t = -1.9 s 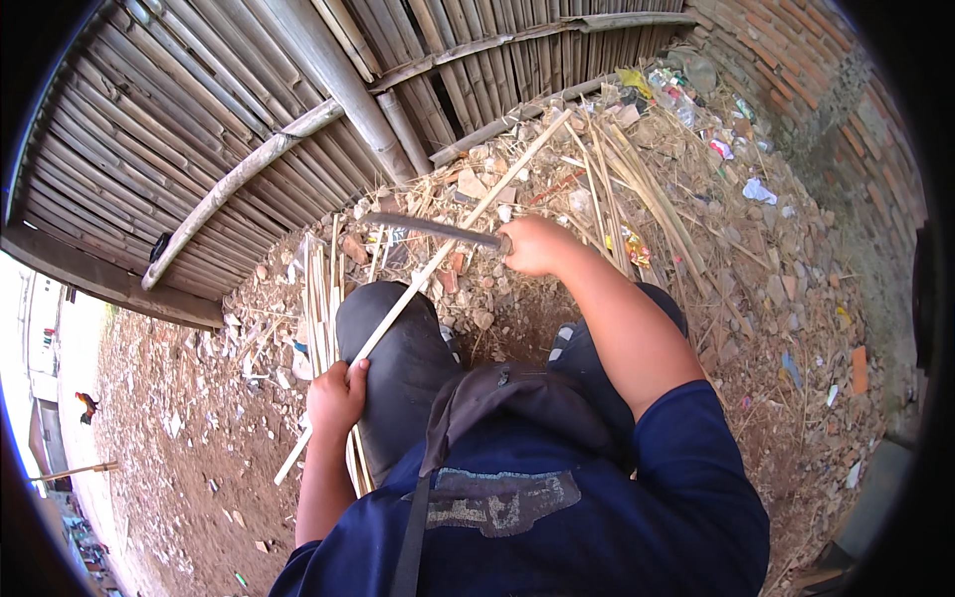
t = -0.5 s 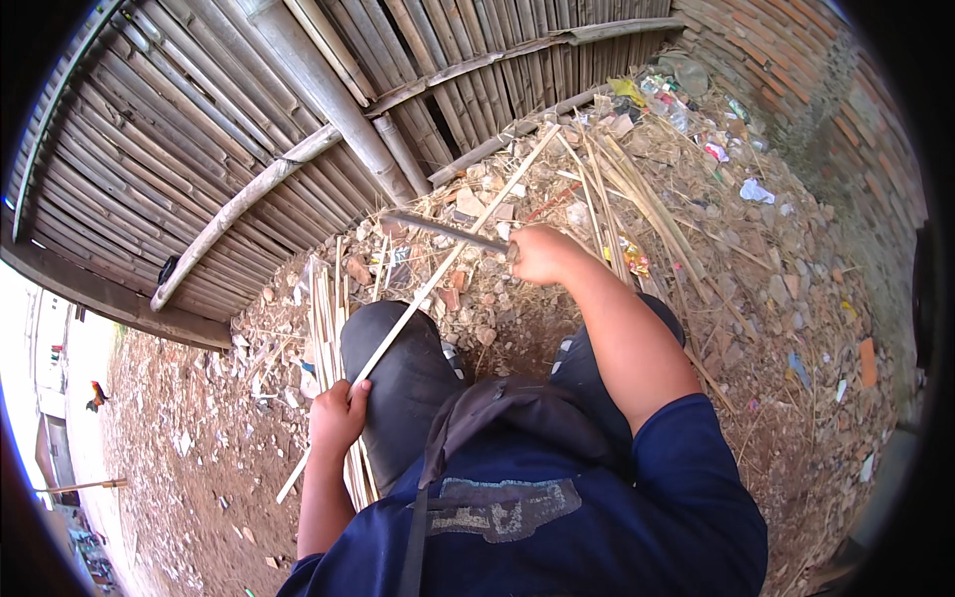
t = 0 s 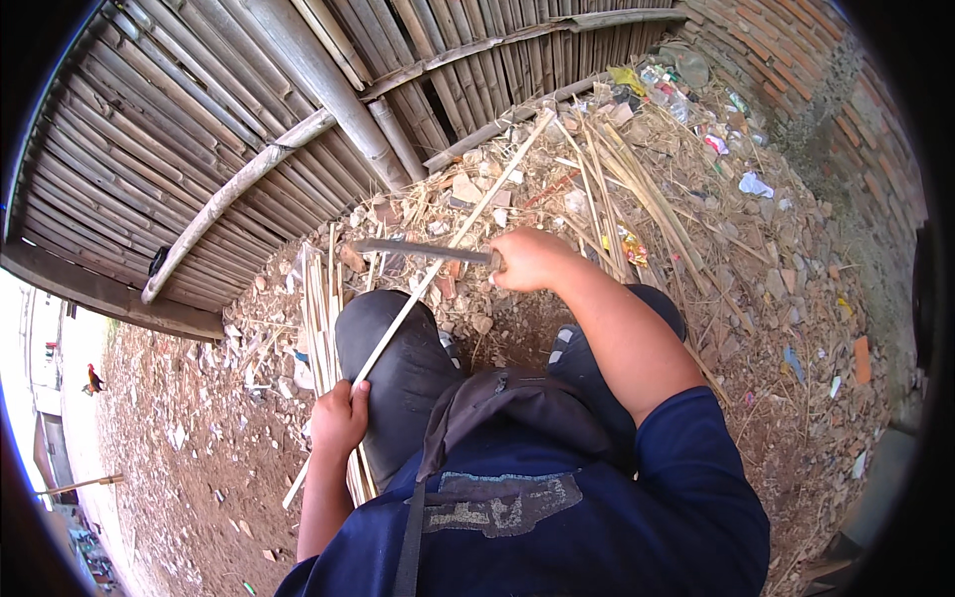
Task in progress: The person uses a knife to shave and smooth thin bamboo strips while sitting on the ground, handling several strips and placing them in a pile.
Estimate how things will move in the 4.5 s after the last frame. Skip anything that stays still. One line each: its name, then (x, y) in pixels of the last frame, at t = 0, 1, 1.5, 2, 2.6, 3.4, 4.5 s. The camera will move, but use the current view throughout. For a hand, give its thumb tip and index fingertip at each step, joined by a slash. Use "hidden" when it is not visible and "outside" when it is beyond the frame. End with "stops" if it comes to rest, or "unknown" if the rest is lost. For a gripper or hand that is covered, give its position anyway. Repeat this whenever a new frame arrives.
long knife: (434, 251) (459, 208) (444, 236) (462, 203) (458, 204) (425, 259) (461, 212)
right hand: (500, 280)/(505, 264) (517, 252)/(520, 229) (510, 261)/(512, 247) (522, 239)/(521, 227) (517, 247)/(518, 236) (504, 275)/(500, 267) (519, 251)/(522, 237)

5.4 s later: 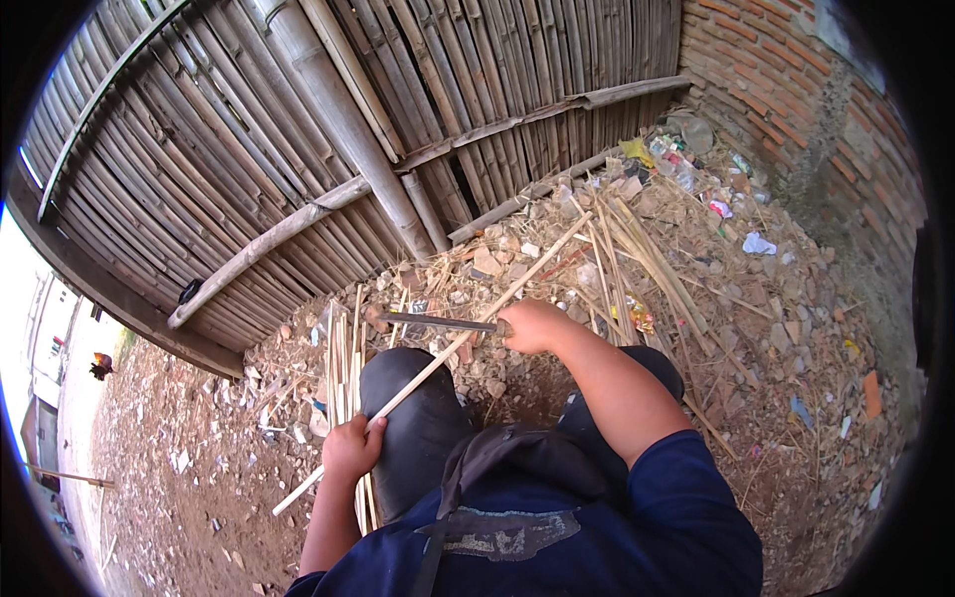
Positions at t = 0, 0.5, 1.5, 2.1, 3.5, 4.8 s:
long knife: (448, 322) (469, 298) (473, 283) (474, 284) (475, 285) (478, 293)
right hand: (514, 341)/(509, 327) (527, 327)/(521, 310) (525, 317)/(527, 302) (524, 320)/(527, 303) (522, 320)/(528, 303) (522, 333)/(524, 311)

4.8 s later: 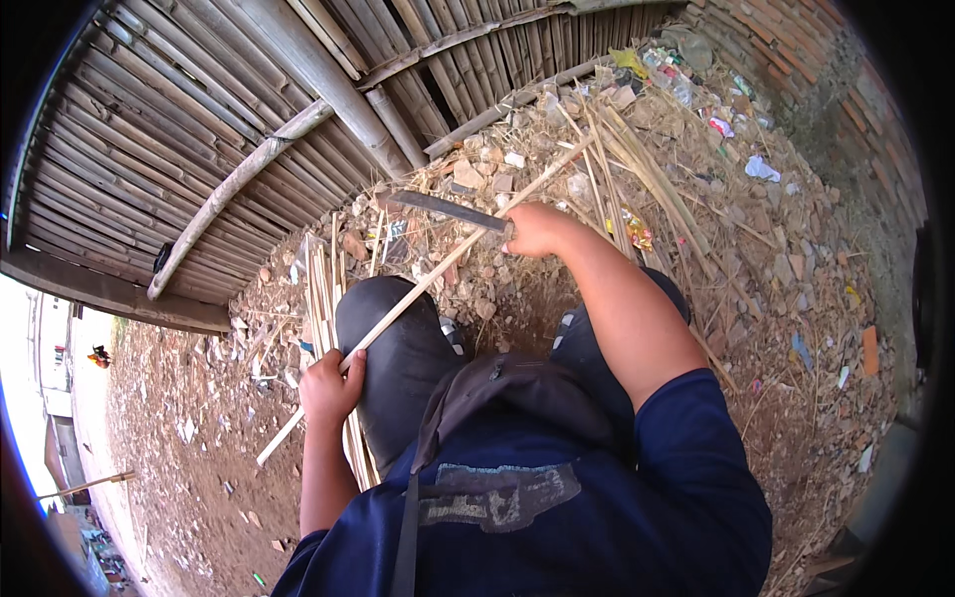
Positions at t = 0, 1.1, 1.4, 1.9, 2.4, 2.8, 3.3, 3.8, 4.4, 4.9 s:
long knife: (457, 212) (431, 243) (488, 167) (449, 215) (463, 184) (435, 234) (438, 232) (429, 271) (488, 186) (476, 192)
thin bamboo strip: (422, 285) (421, 283) (418, 287) (399, 292) (399, 298) (406, 300) stops
left hand: (360, 354)/(342, 377) (357, 388)/(345, 410) (345, 389)/(334, 409) (330, 404)/(322, 423) (327, 418)/(318, 437) (335, 414)/(331, 436) (339, 414)/(335, 434) (338, 417)/(335, 435) (334, 420)/(329, 438) (327, 427)/(322, 445)
right hand: (508, 253)/(509, 229) (506, 265)/(511, 251) (533, 223)/(541, 214) (517, 250)/(518, 239) (524, 232)/(527, 215) (508, 256)/(511, 243) (516, 245)/(517, 239) (515, 259)/(509, 251) (536, 228)/(534, 217) (531, 227)/(527, 218)

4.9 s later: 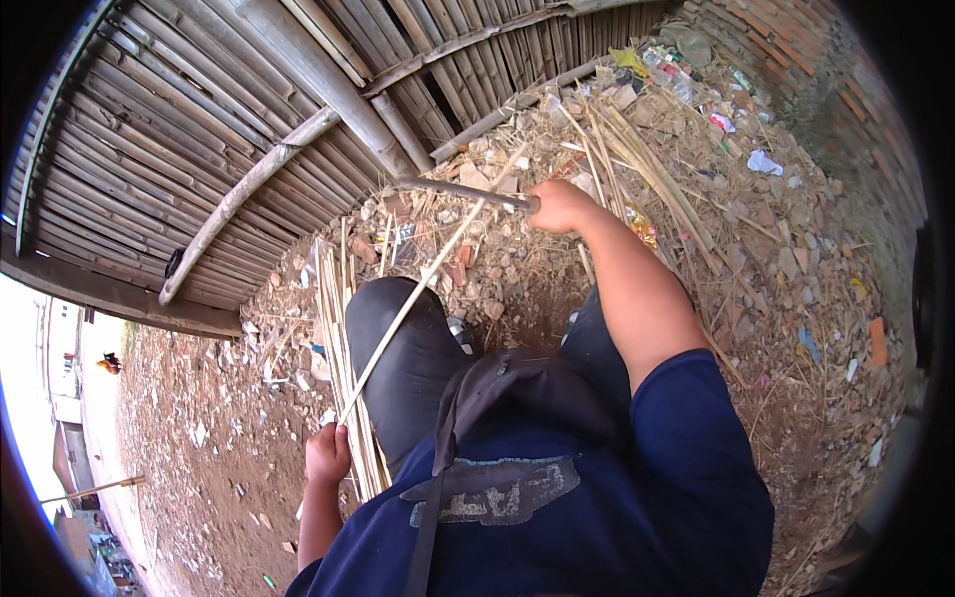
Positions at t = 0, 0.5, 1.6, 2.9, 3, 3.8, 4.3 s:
long knife: (473, 193) (426, 259) (424, 272) (419, 229) (414, 242) (444, 206) (471, 164)
thin bamboo strip: (412, 298) (399, 305) (397, 312) (396, 302) (396, 301) (410, 300) (404, 302)
right hand: (529, 225)/(525, 216) (502, 256)/(498, 250) (499, 254)/(490, 244) (494, 243)/(493, 230) (492, 250)/(489, 237) (507, 236)/(505, 220) (524, 209)/(524, 200)

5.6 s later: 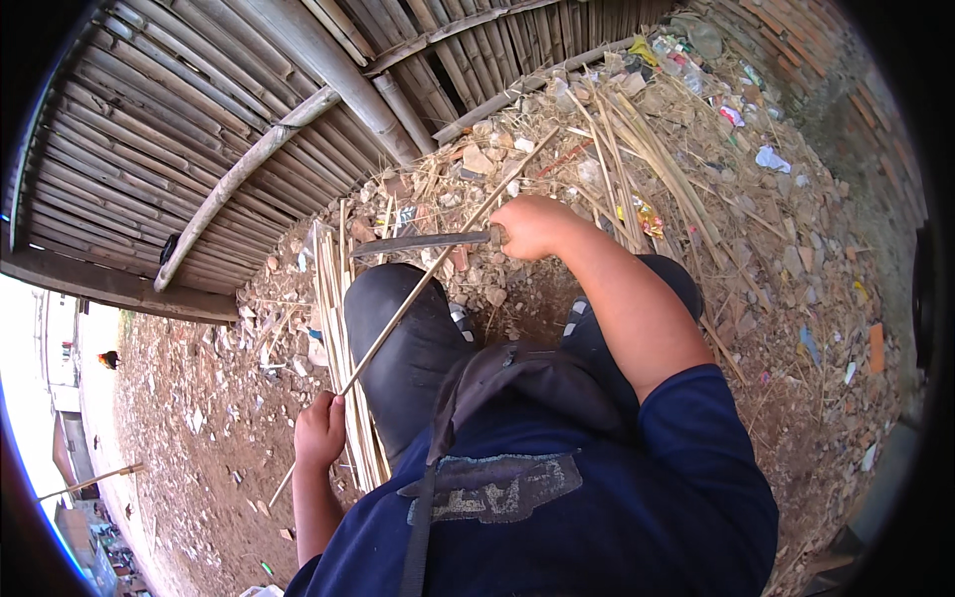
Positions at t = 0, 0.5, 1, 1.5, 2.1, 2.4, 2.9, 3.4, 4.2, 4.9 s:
long knife: (436, 240) (434, 239) (432, 245) (427, 246) (427, 258) (524, 127) (517, 118) (504, 116) (626, 164) (680, 267)
thin bamboo strip: (410, 298) (411, 286) (409, 283) (407, 290) (405, 303) (378, 309) (343, 326) (323, 333) (335, 352) hidden
left hand: (338, 396)/(335, 413) (350, 403)/(341, 421) (350, 402)/(342, 420) (342, 417)/(337, 431) (338, 421)/(332, 435) (326, 439)/(324, 450) (339, 444)/(341, 460) (338, 426)/(328, 423) (373, 439)/(341, 440) (366, 427)/(350, 435)
right hand: (517, 246)/(506, 235) (520, 246)/(513, 234) (518, 246)/(510, 238) (512, 239)/(501, 234) (513, 238)/(503, 230) (559, 181)/(565, 174) (556, 172)/(566, 152) (544, 177)/(555, 162) (641, 202)/(655, 200) (678, 333)/(689, 330)

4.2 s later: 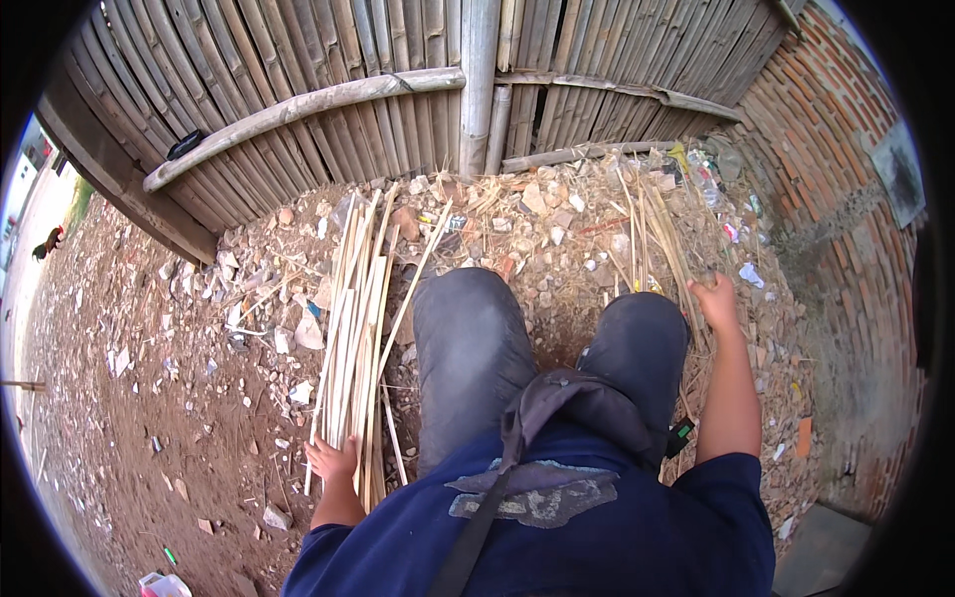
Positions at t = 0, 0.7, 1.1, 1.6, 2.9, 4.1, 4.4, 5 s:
long knife: (686, 254) (686, 340) hidden hidden (666, 369) (714, 362) (733, 303) (597, 214)
thin bamboo strip: hidden hidden hidden hidden (648, 353) (661, 302) (639, 259) (489, 320)
left hand: (351, 442)/(311, 435) (342, 426)/(316, 431) (347, 437)/(324, 438) (344, 438)/(317, 437) (352, 442)/(338, 438) (394, 332)/(388, 327) (494, 297)/(483, 268) (464, 363)/(444, 369)
right hand: (690, 285)/(698, 286) (675, 390)/(682, 390) (676, 395)/(679, 394) (670, 400)/(673, 400) (663, 419)/(670, 413) (707, 407)/(716, 399) (736, 353)/(745, 343) (652, 246)/(658, 231)

